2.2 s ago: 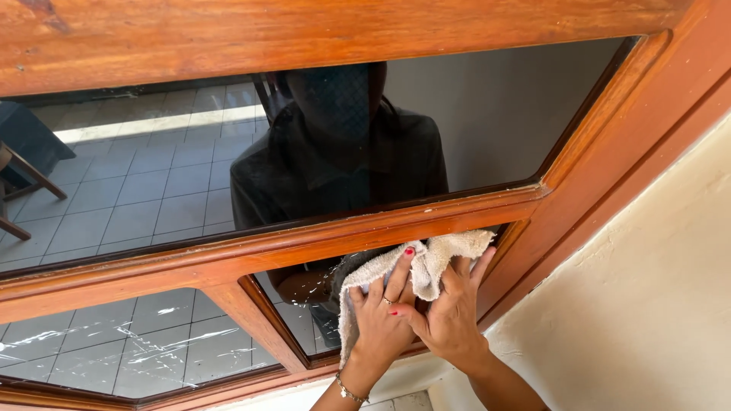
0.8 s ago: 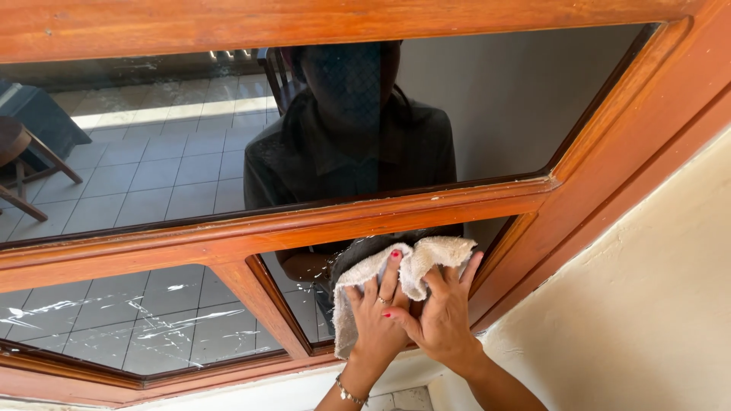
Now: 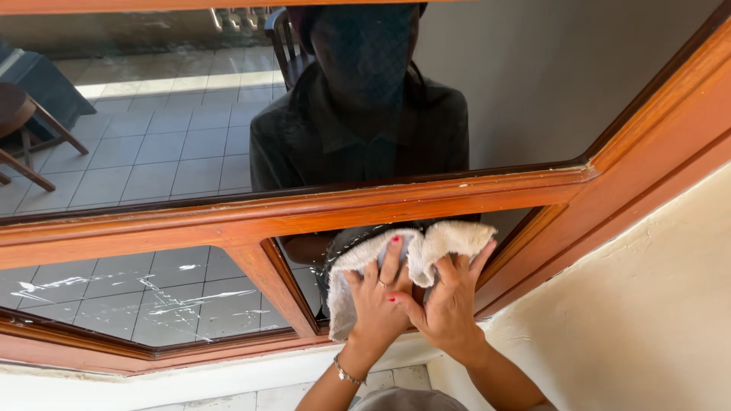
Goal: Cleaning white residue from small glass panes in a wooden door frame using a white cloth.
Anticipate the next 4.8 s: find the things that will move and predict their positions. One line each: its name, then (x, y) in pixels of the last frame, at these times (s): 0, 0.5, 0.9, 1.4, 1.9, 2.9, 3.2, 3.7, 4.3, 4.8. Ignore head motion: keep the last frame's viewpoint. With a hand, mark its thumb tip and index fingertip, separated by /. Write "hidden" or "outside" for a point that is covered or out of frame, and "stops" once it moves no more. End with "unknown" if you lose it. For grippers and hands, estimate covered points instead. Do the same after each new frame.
white cloth: (409, 257) (398, 268) (390, 269) (389, 277) (386, 275) (391, 266) (384, 264) (379, 270) (375, 286) (377, 287)
left hand: (409, 278)/(403, 262) (398, 293)/(399, 264) (400, 296)/(398, 266) (388, 301)/(392, 272) (384, 300)/(383, 277) (392, 289)/(387, 266) (391, 290)/(391, 272) (387, 291)/(381, 278) (391, 299)/(385, 279) (391, 304)/(385, 296)
right hand: (390, 298)/(434, 254) (384, 304)/(417, 268) (371, 304)/(408, 268) (375, 309)/(411, 276) (369, 302)/(405, 262) (381, 301)/(415, 265) (376, 304)/(409, 266) (368, 307)/(401, 272) (369, 324)/(395, 291) (370, 322)/(397, 289)

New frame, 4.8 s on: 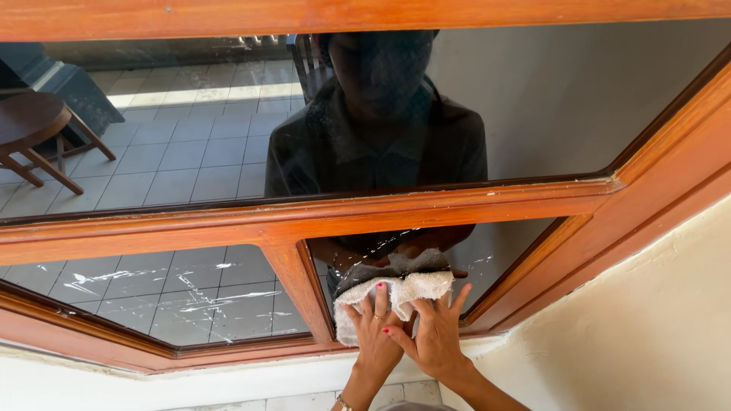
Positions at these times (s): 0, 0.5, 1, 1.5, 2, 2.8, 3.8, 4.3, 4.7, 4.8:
white cloth: (393, 297) (388, 300) (382, 295) (370, 297) (376, 297) (370, 298) (348, 300) stops
left hand: (405, 314)/(400, 307) (403, 314)/(395, 300) (402, 310)/(395, 294) (390, 305)/(378, 285) (380, 312)/(375, 313) (375, 318)/(376, 302) (363, 317)/(359, 290) (355, 321)/(355, 297) stops
right hand: (387, 329)/(414, 297) (380, 330)/(406, 297) (376, 329)/(400, 296) (363, 334)/(385, 296) (360, 329)/(387, 292) (355, 330)/(383, 296) (335, 346)/(369, 290) (330, 345)/(361, 294) (326, 340)/(355, 286) (325, 343)/(354, 286)

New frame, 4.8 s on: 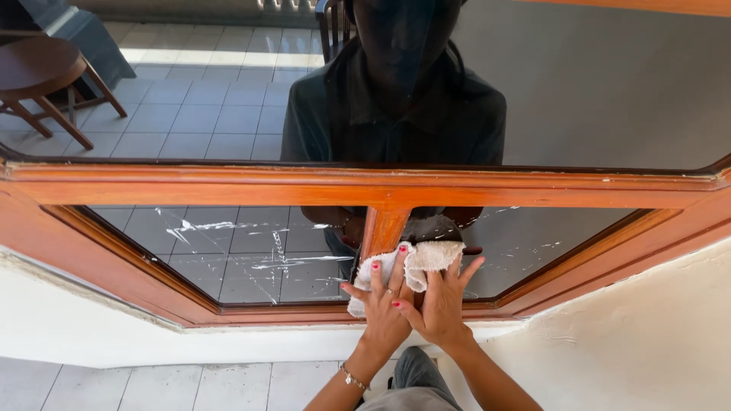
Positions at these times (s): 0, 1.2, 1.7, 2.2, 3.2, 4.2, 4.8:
white cloth: (407, 266) (405, 259) (411, 255) (422, 252) (434, 244) (451, 235) (460, 230)
left hand: (410, 286)/(413, 267) (411, 284)/(406, 265) (414, 280)/(413, 257) (422, 283)/(426, 257) (431, 281)/(433, 255) (448, 273)/(447, 243) (453, 265)/(449, 255)
right hand: (397, 301)/(424, 251) (389, 288)/(418, 266) (395, 285)/(424, 253) (405, 282)/(434, 250) (412, 271)/(444, 241) (429, 261)/(462, 229) (434, 258)/(468, 235)

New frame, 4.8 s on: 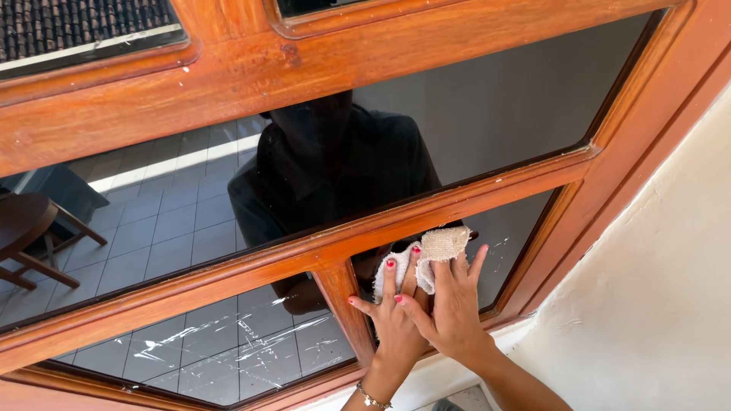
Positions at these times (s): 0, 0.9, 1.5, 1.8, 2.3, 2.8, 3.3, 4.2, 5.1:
white cloth: (420, 259) (429, 264) (444, 250) (437, 256) (441, 253) (443, 258) (433, 264) (417, 277) (388, 287)
left hand: (429, 293)/(424, 284) (433, 297)/(432, 270) (449, 283)/(445, 255) (445, 289)/(437, 262) (448, 291)/(437, 263) (450, 296)/(439, 266) (438, 299)/(413, 268) (424, 321)/(411, 296) (411, 342)/(387, 323)
right hand: (399, 297)/(425, 264) (405, 297)/(434, 266) (418, 279)/(445, 242) (411, 289)/(441, 250) (409, 281)/(441, 247) (401, 295)/(430, 257) (389, 291)/(424, 253) (360, 318)/(393, 262) (339, 333)/(361, 285)

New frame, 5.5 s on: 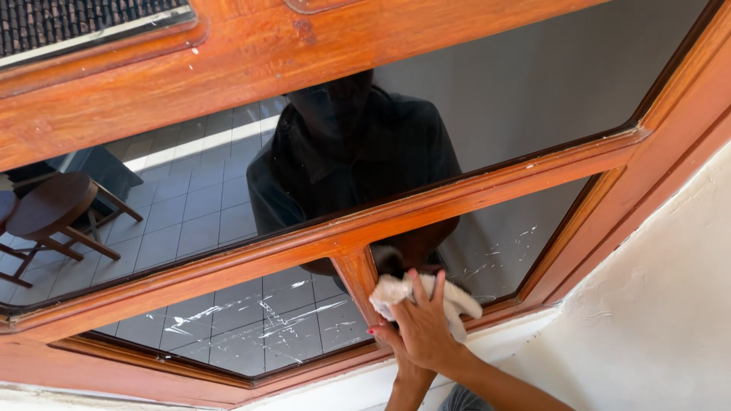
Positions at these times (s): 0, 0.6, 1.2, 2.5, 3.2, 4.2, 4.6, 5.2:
white cloth: (416, 296) (425, 303) (435, 294) (450, 290) (445, 288) (457, 281) (467, 272) (473, 260)
left hand: (439, 326)/(397, 311) (434, 329)/(419, 305) (430, 319)/(421, 301) (444, 320)/(437, 321) (452, 308)/(440, 296) (457, 303)/(449, 293) (461, 296)/(456, 284) (466, 287)/(459, 278)
right hand: (372, 332)/(388, 300) (390, 332)/(402, 312) (422, 311)/(426, 287) (452, 302)/(455, 287) (458, 300)/(459, 289) (471, 290)/(473, 276) (479, 285)/(479, 271) (486, 279)/(489, 256)

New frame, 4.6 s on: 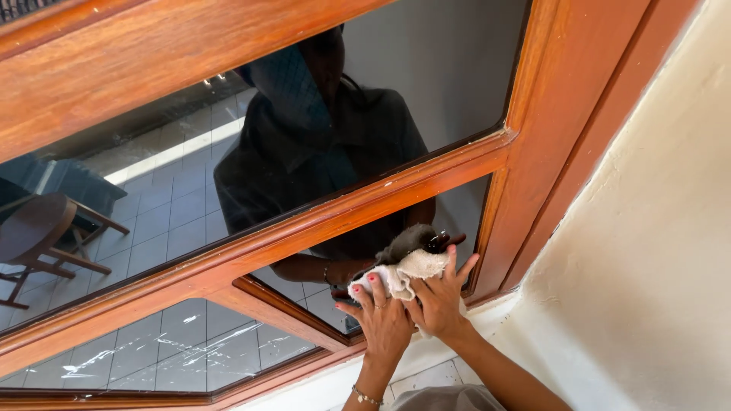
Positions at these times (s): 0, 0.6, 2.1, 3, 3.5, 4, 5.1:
white cloth: (402, 275) (403, 264) (425, 234) (420, 235) (417, 243) (427, 245) (423, 252)
left hand: (402, 297)/(398, 285) (403, 290)/(398, 281) (424, 267)/(419, 251) (426, 269)/(416, 244) (429, 272)/(412, 246) (436, 273)/(424, 251) (439, 277)/(421, 255)
right hand: (404, 291)/(408, 276) (406, 287)/(412, 261) (424, 258)/(436, 229) (418, 263)/(429, 232) (416, 272)/(425, 239) (423, 273)/(435, 240) (421, 281)/(428, 251)

